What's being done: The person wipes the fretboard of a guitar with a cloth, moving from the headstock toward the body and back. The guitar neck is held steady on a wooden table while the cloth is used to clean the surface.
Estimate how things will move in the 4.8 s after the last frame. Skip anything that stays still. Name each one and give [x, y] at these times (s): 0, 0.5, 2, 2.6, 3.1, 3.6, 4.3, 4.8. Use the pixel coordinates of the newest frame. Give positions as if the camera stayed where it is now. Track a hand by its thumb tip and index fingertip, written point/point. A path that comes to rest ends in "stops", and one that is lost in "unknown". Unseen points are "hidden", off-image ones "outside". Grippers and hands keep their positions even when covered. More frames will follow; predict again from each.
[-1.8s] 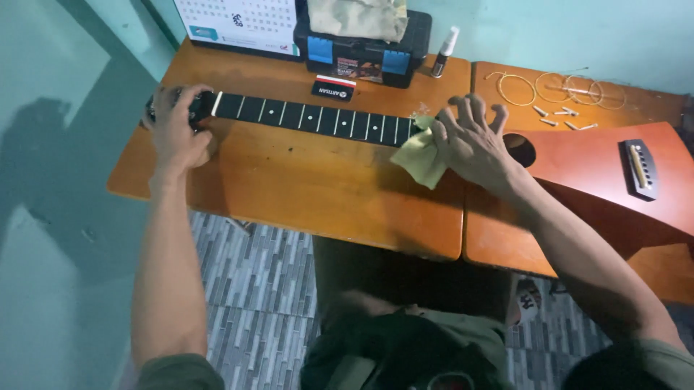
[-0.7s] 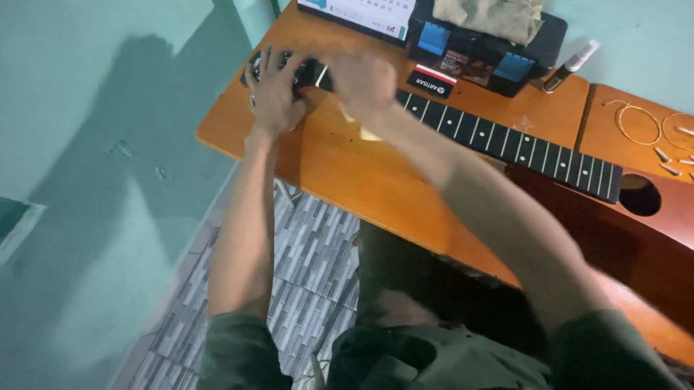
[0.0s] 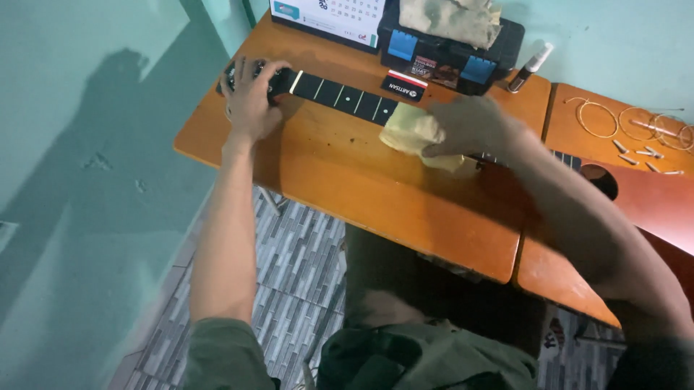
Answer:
yellow cleaning cloth: [419, 133] [328, 96] [394, 123] [412, 124] [352, 103] [486, 147] [346, 101] [513, 157]
left hand: [275, 103]/[288, 71] [278, 104]/[287, 67] [279, 105]/[290, 63] [285, 103]/[294, 59] [290, 92]/[294, 62] [284, 103]/[298, 62] [296, 100]/[284, 60] [275, 102]/[291, 67]
right hand: [425, 156]/[431, 119] [326, 97]/[318, 77] [400, 140]/[394, 100] [393, 136]/[395, 108] [347, 109]/[340, 87] [466, 165]/[487, 133] [316, 110]/[320, 79] [546, 121]/[516, 104]

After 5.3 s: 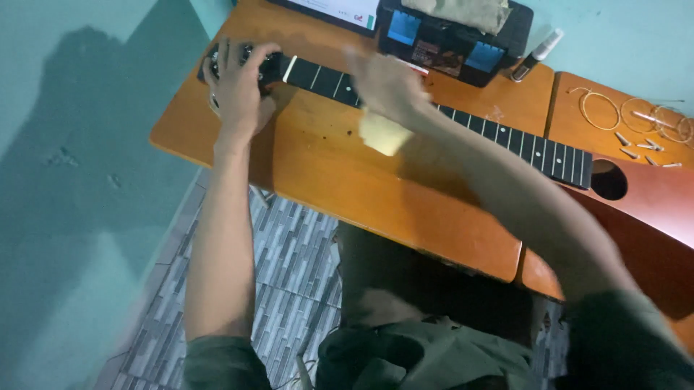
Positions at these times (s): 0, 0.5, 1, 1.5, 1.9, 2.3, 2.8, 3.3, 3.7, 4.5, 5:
yellow cleaning cloth: [384, 128] [399, 136] [434, 151] [327, 97] [476, 139] [545, 159] [559, 197] [588, 200] [608, 171] outside [658, 186]
left hand: [275, 86]/[278, 50] [265, 87]/[282, 52] [266, 93]/[282, 50] [273, 88]/[281, 45] [269, 94]/[284, 45] [269, 94]/[286, 48] [296, 109]/[303, 61] [301, 120]/[320, 79] [310, 106]/[324, 79] [311, 95]/[318, 72] [328, 88]/[337, 70]
right hand: [357, 73]/[350, 45] [378, 71]/[386, 87] [392, 85]/[389, 80] [321, 107]/[313, 59] [522, 169]/[500, 144] [549, 207]/[559, 137] [562, 229]/[575, 178] [604, 227]/[598, 185] [648, 188]/[632, 166] outside [673, 200]/[667, 185]

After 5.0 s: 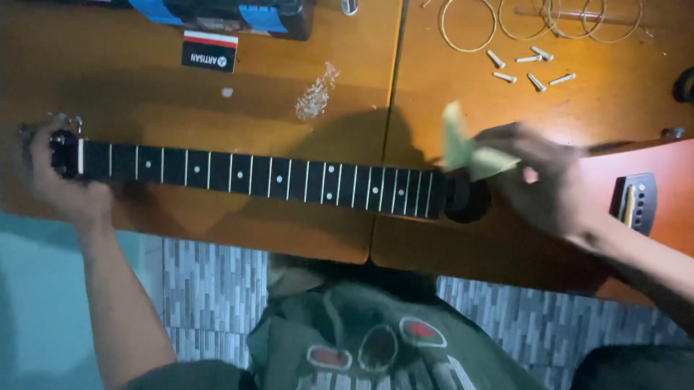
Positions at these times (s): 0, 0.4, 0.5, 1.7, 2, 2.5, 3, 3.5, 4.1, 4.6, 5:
yellow cleaning cloth: [473, 152] [438, 174] [443, 178] [433, 180] [423, 182] [425, 180] [420, 169] [422, 162] [424, 180] [417, 187] [417, 165]
left hand: [82, 133]/[65, 120] [92, 132]/[63, 119] [92, 131]/[62, 118] [120, 149]/[99, 122] [115, 146]/[100, 124] [117, 144]/[103, 128] [119, 154]/[104, 129] [117, 159]/[102, 128] [120, 158]/[106, 128] [118, 160]/[102, 129] [115, 163]/[103, 129]
right hand: [491, 165]/[479, 151] [495, 228]/[456, 196] [455, 216]/[441, 202] [454, 197]/[438, 197] [447, 218]/[428, 207] [449, 194]/[433, 183] [432, 164]/[408, 161] [448, 190]/[433, 186] [455, 203]/[427, 202] [463, 221]/[435, 199] [452, 205]/[434, 195]

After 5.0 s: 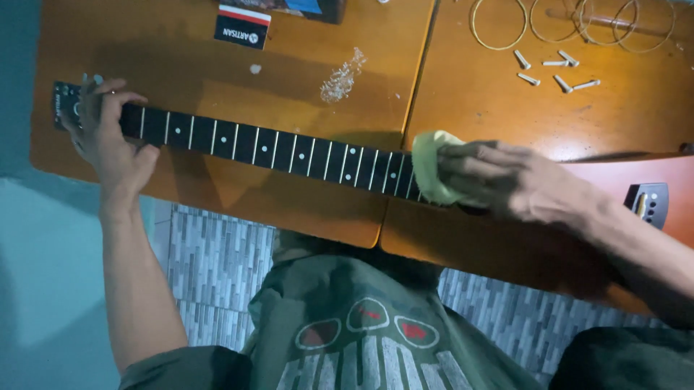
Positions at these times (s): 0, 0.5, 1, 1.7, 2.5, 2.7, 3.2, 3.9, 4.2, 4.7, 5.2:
yellow cleaning cloth: [438, 167] [441, 187] [439, 185] [445, 175] [446, 184] [445, 188] [445, 187] [409, 191] [416, 180] [420, 180] [425, 168]
right hand: [469, 209]/[452, 198] [472, 217]/[447, 196] [484, 220]/[455, 204] [485, 210]/[484, 203] [467, 220]/[450, 210] [478, 231]/[452, 217] [455, 215]/[471, 216] [424, 217]/[403, 205] [450, 204]/[434, 203] [438, 200]/[427, 184] [443, 198]/[439, 178]

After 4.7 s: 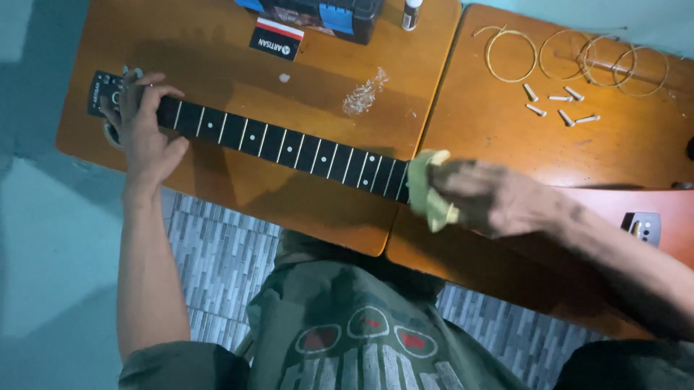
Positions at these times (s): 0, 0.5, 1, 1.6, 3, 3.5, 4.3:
yellow cleaning cloth: [433, 190] [437, 180] [433, 185] [414, 188] [392, 186] [380, 178] [383, 180]
right hand: [448, 210]/[439, 194] [452, 209]/[450, 190] [462, 226]/[451, 204] [433, 212]/[420, 190] [412, 211]/[404, 194] [394, 205]/[393, 182] [396, 202]/[390, 186]

